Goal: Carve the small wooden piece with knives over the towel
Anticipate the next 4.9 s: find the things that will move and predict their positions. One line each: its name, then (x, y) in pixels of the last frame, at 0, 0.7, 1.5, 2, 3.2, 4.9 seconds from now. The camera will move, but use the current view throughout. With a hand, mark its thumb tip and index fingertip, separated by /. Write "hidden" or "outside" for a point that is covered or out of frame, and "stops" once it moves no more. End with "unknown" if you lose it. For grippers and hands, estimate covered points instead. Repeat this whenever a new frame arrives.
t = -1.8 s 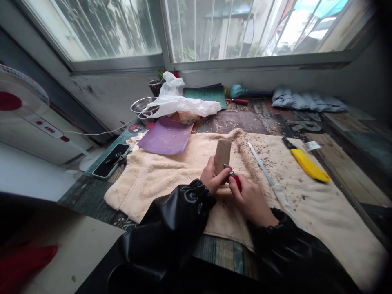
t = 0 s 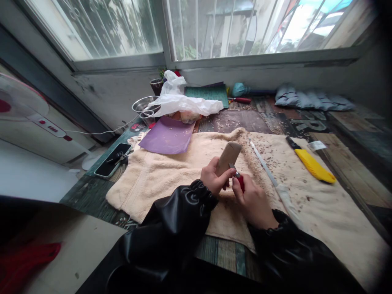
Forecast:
red-handled carving knife: (239, 179) (239, 179) (241, 178) (243, 172) (255, 186) (238, 176)
left hand: (237, 170)/(228, 168) (238, 170)/(229, 168) (239, 169)/(230, 170) (222, 162)/(224, 161) (224, 161)/(231, 174) unknown
right hand: (233, 181)/(234, 181) (233, 181)/(234, 182) (236, 178)/(235, 181) (243, 173)/(238, 180) (249, 173)/(254, 192) (236, 180)/(235, 186)

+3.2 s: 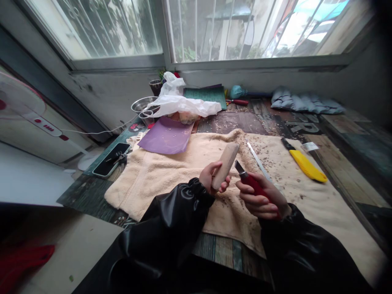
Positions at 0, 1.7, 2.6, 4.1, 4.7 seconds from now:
red-handled carving knife: (251, 184) (235, 175) (235, 181) stops
right hand: (246, 172)/(250, 190) (233, 178)/(233, 185) (230, 183)/(225, 179) (230, 185)/(227, 188) (232, 184)/(228, 183)

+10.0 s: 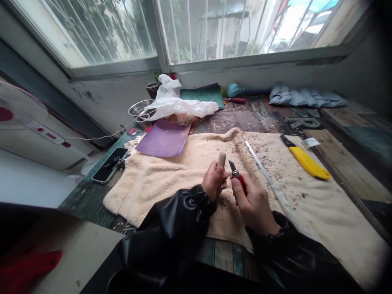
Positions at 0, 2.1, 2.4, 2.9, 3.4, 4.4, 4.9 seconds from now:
red-handled carving knife: (239, 180) (227, 191) (227, 192) (226, 192) (228, 188) stops
right hand: (233, 182)/(230, 181) (221, 192)/(222, 200) stops

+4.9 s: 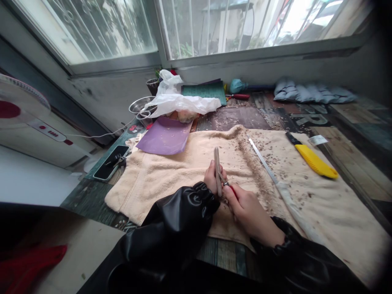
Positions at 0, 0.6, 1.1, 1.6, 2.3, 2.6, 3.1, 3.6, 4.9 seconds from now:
small flat wooden block: (217, 171) (217, 169) (217, 170) (219, 172) (221, 173) (221, 173) (223, 172) (224, 164) (226, 165)
red-handled carving knife: (230, 188) (232, 186) (231, 189) (231, 187) (233, 188) (238, 180) (237, 183) stops
right hand: (225, 189)/(227, 200) (228, 186)/(228, 197) (225, 189)/(226, 199) (226, 188)/(228, 199) (226, 188)/(227, 198) (232, 182)/(233, 193) (230, 184)/(231, 194) (230, 182)/(231, 192) (232, 183)/(229, 186)

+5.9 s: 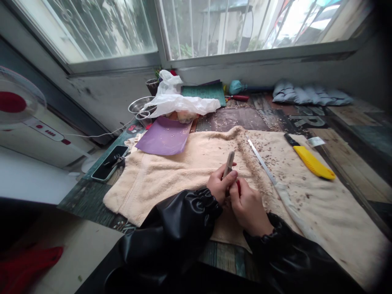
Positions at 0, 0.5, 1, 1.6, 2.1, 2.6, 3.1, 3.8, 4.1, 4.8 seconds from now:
small flat wooden block: (228, 167) (229, 169) (227, 168) (222, 170) (226, 176) (225, 175) (223, 172) (221, 170) stops
red-handled carving knife: (238, 185) (240, 180) (240, 174) (252, 188) (258, 186) (256, 187) (246, 179) (239, 180) stops
left hand: (236, 171)/(236, 166) (236, 172)/(238, 168) (235, 172)/(241, 165) (231, 169)/(234, 161) (230, 175)/(239, 178) (230, 172)/(238, 173) (231, 168)/(228, 167) stops
right hand: (232, 184)/(229, 185) (233, 181)/(232, 184) (238, 177)/(234, 184) (244, 174)/(243, 192) (248, 172)/(257, 190) (247, 172)/(247, 190) (239, 179)/(237, 180) (234, 183)/(235, 179) stops

